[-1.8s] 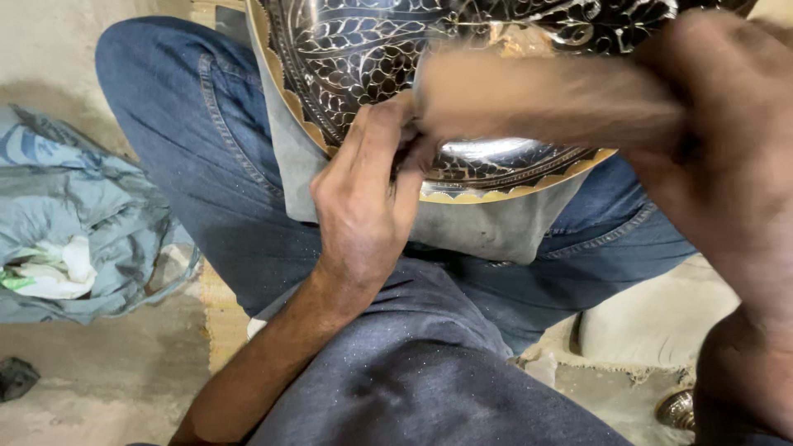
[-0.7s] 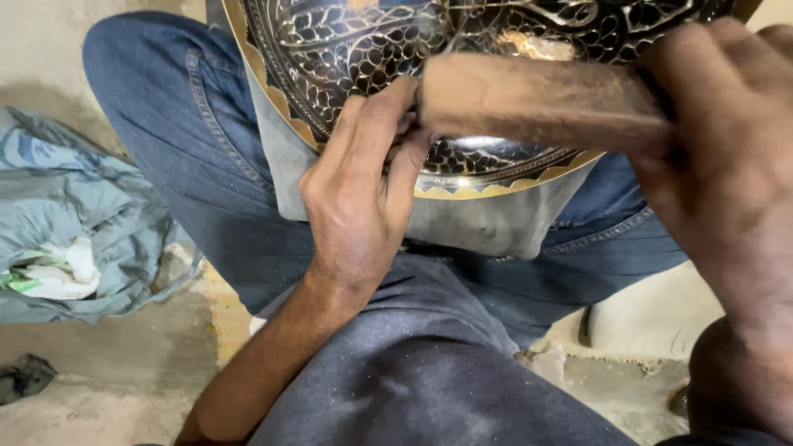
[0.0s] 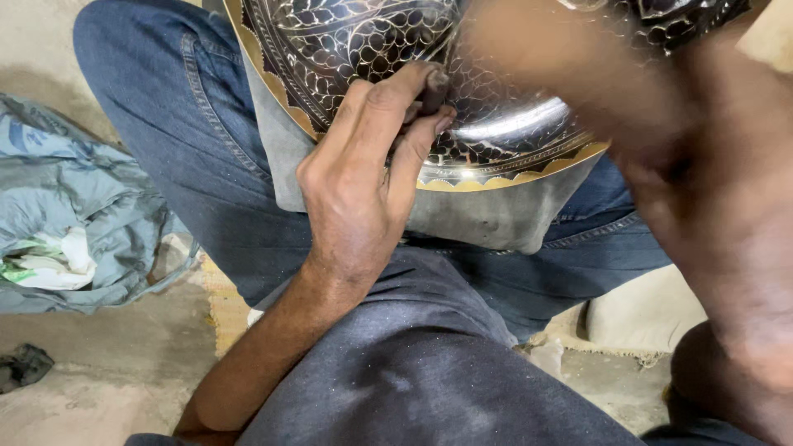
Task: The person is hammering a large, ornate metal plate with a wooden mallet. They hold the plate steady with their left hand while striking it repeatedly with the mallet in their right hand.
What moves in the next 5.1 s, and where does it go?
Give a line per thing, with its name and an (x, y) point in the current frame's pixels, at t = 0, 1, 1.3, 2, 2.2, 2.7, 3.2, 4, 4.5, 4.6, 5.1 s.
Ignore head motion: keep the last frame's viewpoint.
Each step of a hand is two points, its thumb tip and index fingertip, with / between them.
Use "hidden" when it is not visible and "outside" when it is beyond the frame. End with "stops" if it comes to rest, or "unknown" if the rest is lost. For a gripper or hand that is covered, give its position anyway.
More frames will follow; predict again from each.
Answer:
ornate engraved metal plate: (465, 47) (476, 52) (474, 52) (479, 50) (485, 48) (479, 44) (489, 4) (478, 13) (484, 17) (486, 18) (480, 26)
wooden block mallet: (589, 77) (601, 106) (585, 92) (579, 127) (574, 123) (767, 82) outside (722, 84) (689, 98) (680, 99) (682, 84)
small metal chisel: (432, 95) (442, 93) (440, 95) (447, 95) (447, 97) (172, 64) (481, 132) (530, 87) (530, 92) stops
left hand: (430, 119)/(422, 78) (436, 118)/(430, 79) (437, 118)/(433, 79) (446, 119)/(441, 77) (452, 113)/(445, 72) (233, 68)/(200, 36) (471, 142)/(472, 114) (538, 114)/(536, 77) (522, 127)/(536, 71) (518, 121)/(534, 62) (531, 133)/(530, 76)
right hand: (621, 141)/(647, 85) (609, 152)/(681, 97) (612, 172)/(657, 134) (640, 186)/(664, 103) (645, 189)/(665, 146) (658, 128)/(736, 80) outside (608, 145)/(701, 111) (711, 172)/(773, 90) (717, 176)/(771, 86) (732, 136)/(779, 94)

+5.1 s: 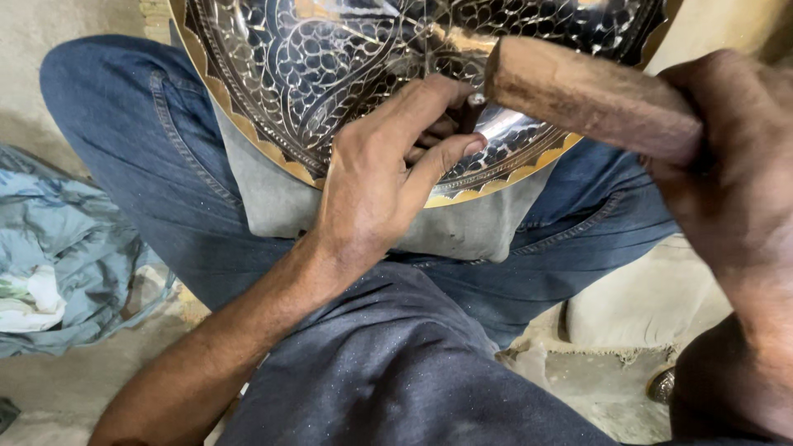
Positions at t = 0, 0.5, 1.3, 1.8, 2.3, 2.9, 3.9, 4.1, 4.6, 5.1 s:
ornate engraved metal plate: (419, 56) (418, 61) (418, 69) (418, 74) stops
wooden block mallet: (600, 99) (599, 118) (601, 112) (608, 116) (633, 109) (585, 135) (581, 126) (569, 129) (609, 85) (604, 85)
small metal chisel: (470, 114) (469, 116) (469, 119) (468, 121) (466, 121) (463, 127) (449, 126) (443, 128) (456, 129) (452, 125)
left hand: (474, 147)/(467, 97) (474, 143)/(466, 102) (473, 148)/(465, 109) (465, 144)/(462, 109) (465, 150)/(457, 112) (469, 151)/(455, 120) (461, 153)/(451, 112) (455, 150)/(451, 113) (464, 152)/(449, 124) (460, 149)/(447, 114)
right hand: (645, 141)/(675, 105) (625, 144)/(640, 67) (638, 148)/(651, 125) (629, 156)/(646, 122) (626, 153)/(639, 118) (628, 156)/(649, 128) (628, 155)/(636, 111) (640, 153)/(633, 103) (638, 152)/(629, 91) (623, 153)/(641, 104)

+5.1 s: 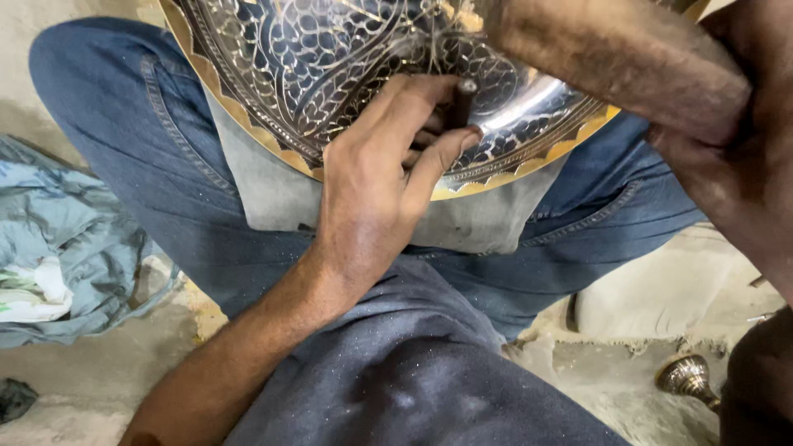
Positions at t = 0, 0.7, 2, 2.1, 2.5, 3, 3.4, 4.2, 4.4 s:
wooden block mallet: (629, 59) (668, 50) (602, 100) (654, 57) (611, 105) (591, 111) (716, 73) (657, 99) (607, 130)
small metal chisel: (461, 105) (462, 101) (464, 106) (464, 106) (464, 107) (461, 112) (466, 109) (470, 102) (492, 125)
left hand: (470, 131)/(456, 94) (471, 135)/(459, 88) (473, 138)/(459, 95) (475, 134)/(464, 89) (471, 136)/(461, 96) (466, 136)/(462, 91) (474, 138)/(461, 100) (476, 142)/(482, 96) (479, 162)/(489, 116)
right hand: (648, 135)/(671, 80) (659, 132)/(653, 100) (651, 133)/(659, 76) (657, 132)/(657, 90) (661, 130)/(659, 94) (656, 154)/(665, 105) (649, 161)/(658, 93) (622, 161)/(666, 117) (602, 190)/(646, 134)

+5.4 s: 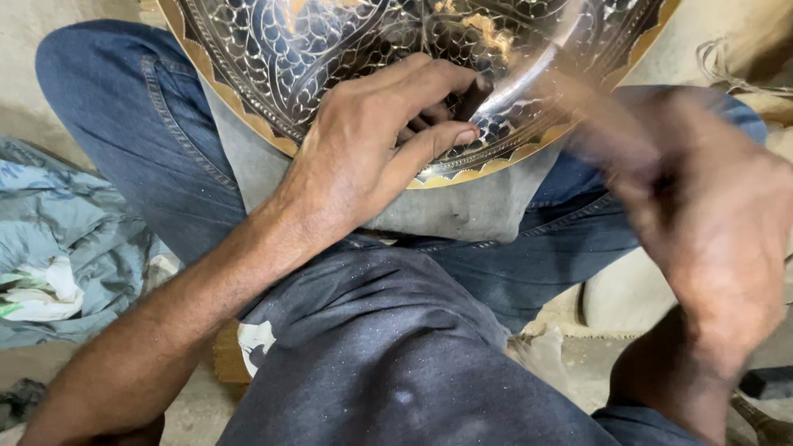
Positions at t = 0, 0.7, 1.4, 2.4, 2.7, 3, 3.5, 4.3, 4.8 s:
ornate engraved metal plate: (419, 47) (418, 49) (417, 45) (415, 54) (416, 48) (410, 40) (410, 11) (403, 22) (401, 30)
wooden block mallet: (607, 121) (748, 112) (605, 134) (592, 131) (595, 124) (658, 80) (699, 36) (625, 81) (650, 108)
small metal chisel: (472, 99) (474, 100) (475, 105) (476, 111) (477, 112) (385, 49) (491, 93) (497, 88) (495, 88)
left hand: (469, 138)/(470, 82) (468, 140)/(472, 84) (463, 137)/(474, 85) (460, 145)/(473, 90) (466, 143)/(475, 92) (418, 75)/(410, 27) (492, 129)/(502, 69) (485, 123)/(494, 67) (482, 115)/(503, 51)
right hand: (625, 180)/(670, 145) (641, 147)/(672, 138) (624, 179)/(653, 138) (604, 169)/(650, 147) (599, 167)/(641, 148) (571, 150)/(624, 125) (591, 106)/(645, 63) (616, 129)/(665, 64) (651, 146)/(676, 112)

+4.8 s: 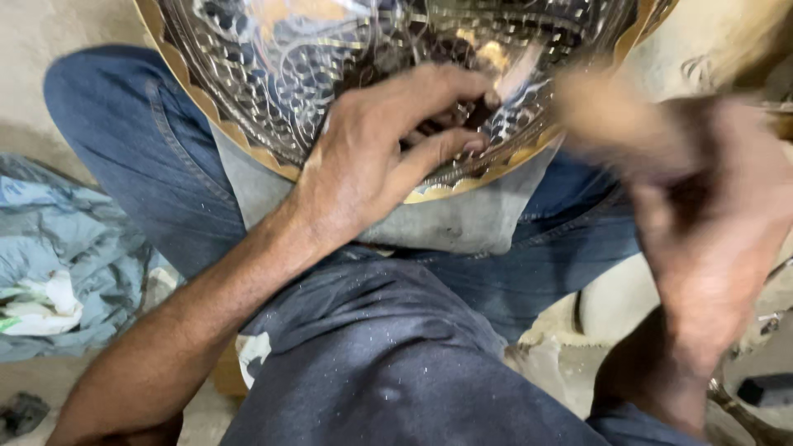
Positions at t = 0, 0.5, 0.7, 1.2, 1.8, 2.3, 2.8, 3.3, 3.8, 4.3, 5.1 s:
ornate engraved metal plate: (390, 59) (387, 65) (390, 58) (390, 71) (389, 79) (390, 78) (390, 85) (390, 90) (392, 86) (391, 93) (391, 96)
wooden block mallet: (629, 130) (695, 114) (641, 127) (620, 132) (587, 134) (634, 141) (706, 153) (691, 171) (701, 148) (670, 141) (561, 160)
small metal chisel: (481, 113) (481, 115) (482, 114) (483, 120) (484, 124) (484, 126) (485, 129) (484, 130) (484, 131) (481, 133) (474, 140)
left hand: (468, 137)/(487, 79) (470, 143)/(484, 83) (468, 144)/(480, 87) (471, 151)/(483, 91) (466, 151)/(479, 102) (468, 152)/(479, 105) (472, 162)/(482, 109) (464, 159)/(478, 109) (470, 159)/(480, 112) (462, 161)/(478, 112) (458, 165)/(481, 119)
right hand: (632, 165)/(653, 135) (632, 163)/(684, 124) (613, 162)/(667, 115) (620, 168)/(646, 154) (612, 161)/(643, 143) (606, 161)/(651, 133) (620, 165)/(660, 142) (624, 174)/(645, 160) (634, 156)/(665, 136) (621, 199)/(634, 175) (590, 191)/(624, 171)

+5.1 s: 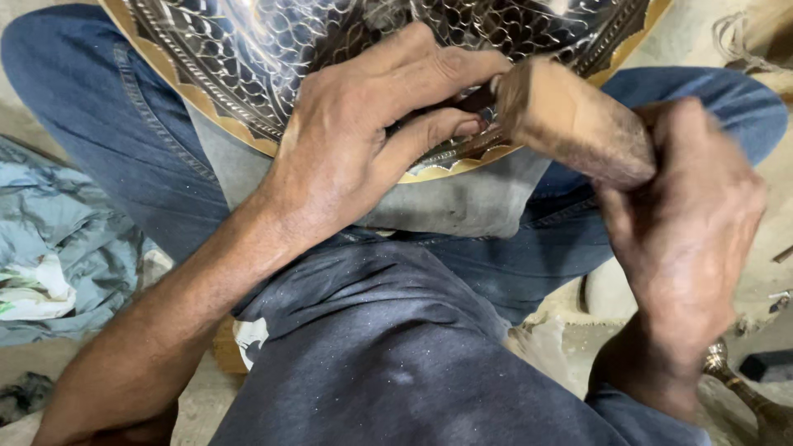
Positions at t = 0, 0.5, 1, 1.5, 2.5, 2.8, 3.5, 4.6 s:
ornate engraved metal plate: (384, 45) (385, 41) outside outside outside (374, 3) (371, 2) (370, 14)
wooden block mallet: (580, 121) (605, 111) outside (655, 33) (728, 58) (701, 66) (655, 72) (624, 65)
small metal chisel: (482, 97) (486, 82) (517, 30) (526, 43) (531, 48) (531, 50) (532, 54) (523, 63)
left hand: (463, 128)/(490, 70) (474, 113)/(490, 67) (508, 83)/(514, 1) (520, 93)/(533, 15) (519, 90)/(526, 18) (526, 87)/(537, 19) (513, 95)/(545, 22) (510, 91)/(538, 26)
right hand: (612, 156)/(654, 132) (594, 142)/(645, 128) (623, 28)/outside (652, 110)/(698, 38) (711, 111)/(767, 79) (680, 112)/(754, 71) (699, 135)/(741, 104) (672, 88)/(707, 80)

